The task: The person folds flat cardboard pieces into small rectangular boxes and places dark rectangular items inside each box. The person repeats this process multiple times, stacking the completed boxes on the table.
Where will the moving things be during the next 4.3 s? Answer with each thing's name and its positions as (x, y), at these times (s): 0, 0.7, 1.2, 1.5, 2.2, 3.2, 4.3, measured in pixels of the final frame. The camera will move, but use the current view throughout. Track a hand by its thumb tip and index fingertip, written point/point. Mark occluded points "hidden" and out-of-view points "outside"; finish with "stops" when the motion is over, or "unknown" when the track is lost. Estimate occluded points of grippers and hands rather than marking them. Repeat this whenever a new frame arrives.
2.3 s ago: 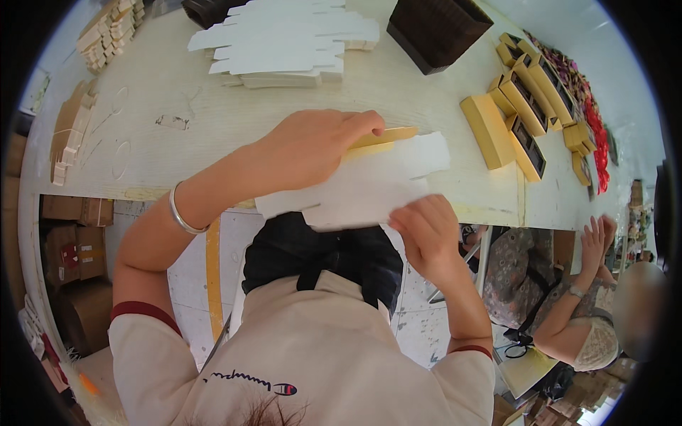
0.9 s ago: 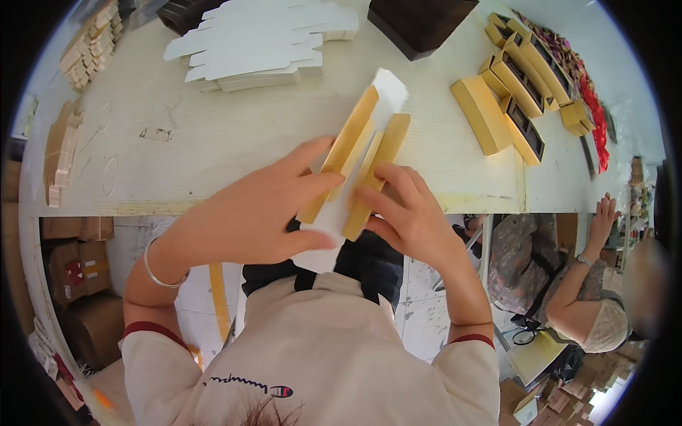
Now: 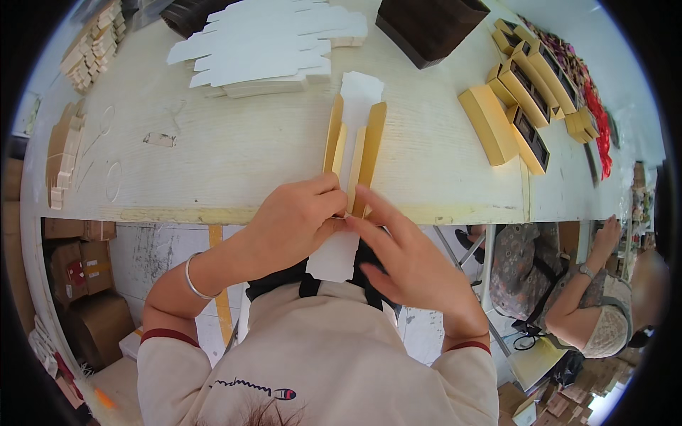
gold and white cardboard box: (350, 170) (356, 154) (357, 145) (355, 147) (358, 214) (337, 164) (329, 153)
left hand: (343, 225)/(336, 216) (339, 209)/(351, 178) (345, 189)/(356, 168) (343, 203)/(343, 198) (301, 219)/(305, 204) (336, 216)/(350, 188) (323, 194)/(325, 172)
right hand: (371, 257)/(352, 223) (363, 207)/(380, 181) (361, 204)/(365, 178) (363, 212)/(358, 196) (412, 219)/(403, 178) (357, 207)/(359, 199) (341, 207)/(344, 195)

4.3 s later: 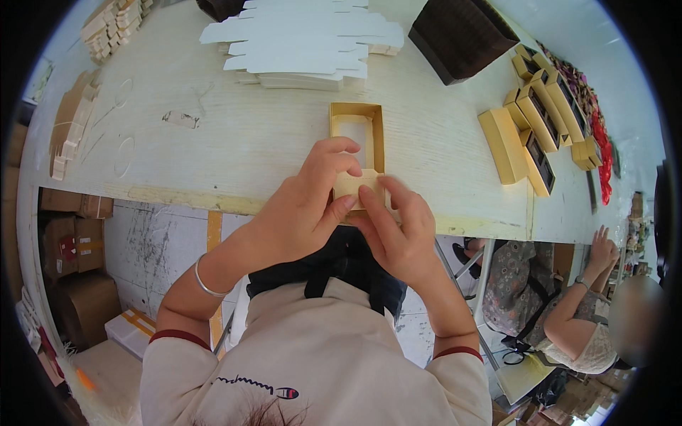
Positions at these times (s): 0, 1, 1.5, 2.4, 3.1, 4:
gold and white cardboard box: (358, 154) (363, 177) (376, 176) (378, 211) (368, 210) (360, 201)
dark brown plastic insert tray: hidden hidden (469, 10) (388, 189) (378, 191) (362, 188)
left hand: (348, 194)/(354, 172) (336, 183)/(362, 121) (348, 208)/(350, 145) (344, 216)/(369, 142) (332, 202)/(373, 149) (344, 213)/(371, 149)
right hand: (362, 208)/(368, 196) (392, 241)/(397, 227) (488, 40)/(496, 37) (429, 212)/(438, 168) (408, 253)/(402, 205) (383, 248)/(390, 206)

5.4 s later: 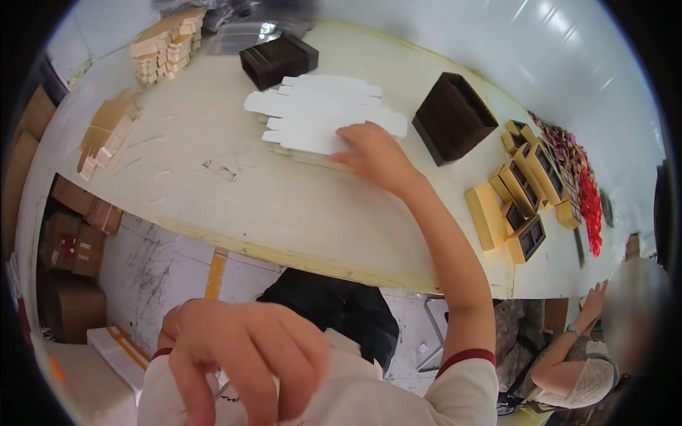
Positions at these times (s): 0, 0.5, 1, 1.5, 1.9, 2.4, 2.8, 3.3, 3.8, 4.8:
gold and white cardboard box: (322, 112) (373, 252) (377, 240) (395, 248) (391, 256) (381, 247) (371, 244) (370, 256) (374, 260) (374, 251)
left hand: outside (350, 301)/(360, 276) (347, 284)/(350, 272) (368, 319)/(359, 276) (355, 261)/(375, 223) (355, 220)/(388, 217) (357, 219)/(390, 219) (348, 262)/(350, 251) (343, 299)/(359, 270) (355, 291)/(352, 285)
right hand: (336, 154)/(341, 131) (406, 305)/(412, 300) (387, 291)/(387, 277) (402, 296)/(414, 258) (397, 312)/(411, 281) (387, 282)/(388, 272) (366, 291)/(373, 270) (371, 265)/(378, 266) (369, 287)/(369, 267) (377, 314)/(368, 287)

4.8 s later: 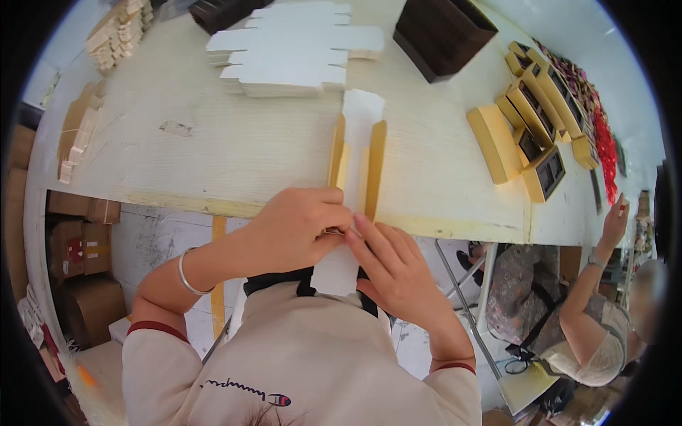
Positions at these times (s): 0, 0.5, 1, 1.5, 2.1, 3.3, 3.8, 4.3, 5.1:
gold and white cardboard box: (354, 186) (354, 168) (357, 165) (375, 176) (357, 197) (360, 170) (357, 165) (351, 177) (354, 179)
left hand: (339, 237)/(334, 231) (340, 229)/(345, 197) (336, 235)/(329, 226) (319, 209)/(324, 197) (330, 240)/(334, 212) (343, 207)/(352, 176) (347, 233)/(338, 216) (309, 141)/(327, 123) (326, 134)/(330, 127)
right hand: (370, 262)/(352, 232) (356, 226)/(363, 207) (349, 235)/(354, 230) (402, 212)/(405, 192) (392, 237)/(380, 219) (363, 224)/(368, 209) (371, 228)/(365, 223) (361, 231)/(371, 221) (463, 22)/(472, 20)

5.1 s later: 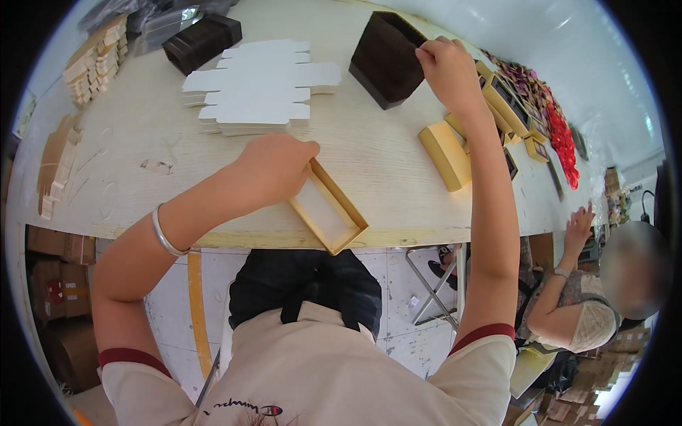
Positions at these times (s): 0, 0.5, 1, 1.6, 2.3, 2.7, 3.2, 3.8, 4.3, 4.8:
gold and white cardboard box: (325, 206) (331, 200) (334, 239) (340, 250) (335, 239) (322, 226) (314, 207) (309, 206) (298, 211) (483, 145)
dark brown plastic insert tray: (401, 34) (460, 60) (354, 218) (360, 231) (339, 224) (329, 210) (316, 202) (311, 201) (299, 208) (489, 140)
left hand: (297, 167)/(300, 161) (298, 193)/(308, 151) (309, 241)/(318, 182) (314, 248)/(339, 188) (308, 248)/(343, 192) (297, 244)/(333, 177) (312, 240)/(334, 182) (308, 251)/(335, 186) (300, 251)/(324, 202) (225, 383)/(282, 347)
right hand: (414, 54)/(423, 51) (487, 79)/(478, 72) (403, 199)/(388, 208) (393, 243)/(382, 208) (369, 268)/(358, 239) (360, 250)/(348, 220) (353, 231)/(338, 214) (352, 237)/(333, 218) (302, 273)/(314, 231) (498, 179)/(503, 164)

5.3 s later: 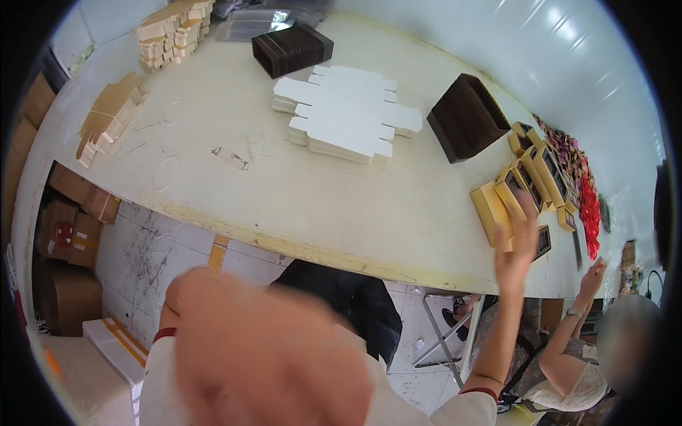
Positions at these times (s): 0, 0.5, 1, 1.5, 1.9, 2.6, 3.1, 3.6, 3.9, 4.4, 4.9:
gold and white cardboard box: (540, 243) (540, 243) (524, 248) (523, 258) stops
gold and white cardboard box: (345, 110) (352, 108) (354, 99) (408, 244) (406, 236) (413, 254) (387, 254) (396, 249) (391, 240) (392, 247) (399, 239)
left hand: (269, 407)/(307, 389) (319, 144)/(325, 120) (312, 116)/(311, 115) (361, 290)/(371, 283) (376, 272)/(385, 264) (392, 270)/(384, 251) (378, 230)/(381, 234) (374, 250)/(379, 240) (370, 266)/(376, 239) (347, 284)/(365, 259) (381, 277)/(379, 269)
right hand: (499, 222)/(509, 200) (372, 155)/(374, 134) (502, 238)/(522, 220) (410, 305)/(429, 290) (412, 288)/(418, 274) (390, 295)/(389, 272) (401, 289)/(408, 273) (395, 279)/(394, 270) (417, 251)/(423, 232) (390, 291)/(397, 276) (384, 286)/(399, 270)

